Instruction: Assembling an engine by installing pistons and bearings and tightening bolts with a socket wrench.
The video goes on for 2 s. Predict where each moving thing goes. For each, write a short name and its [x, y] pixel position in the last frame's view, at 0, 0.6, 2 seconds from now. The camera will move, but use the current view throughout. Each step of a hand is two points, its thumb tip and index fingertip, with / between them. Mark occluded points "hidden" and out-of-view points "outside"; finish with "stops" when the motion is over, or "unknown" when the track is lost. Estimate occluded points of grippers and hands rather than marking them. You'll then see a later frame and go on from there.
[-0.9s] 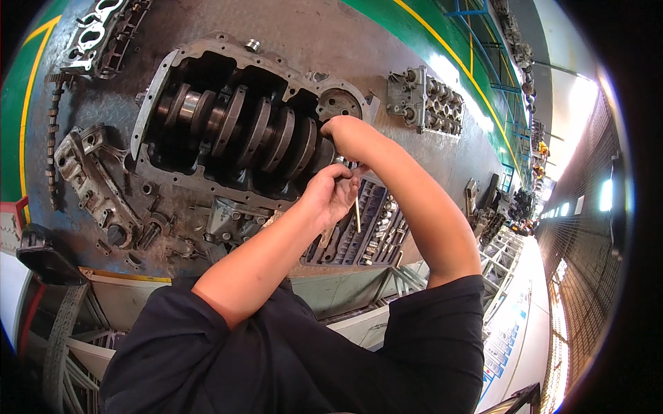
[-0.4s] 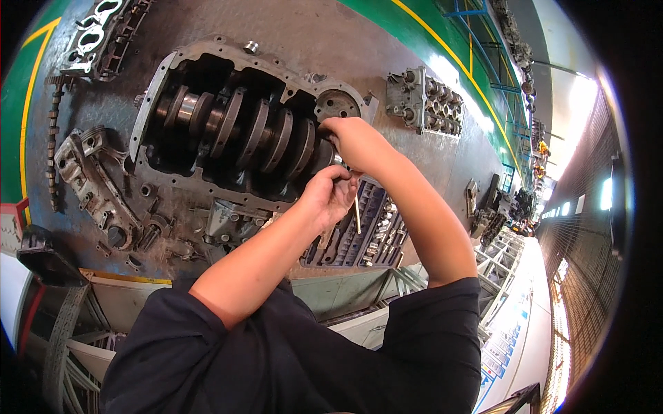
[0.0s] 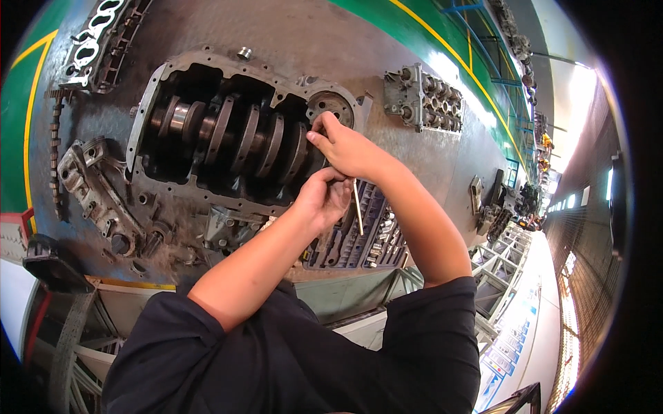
left hand: [340, 171]/[343, 172] [322, 165]/[331, 160] [316, 166]/[327, 159]
right hand: [311, 135]/[318, 130] [312, 120]/[297, 94] [310, 132]/[310, 72]

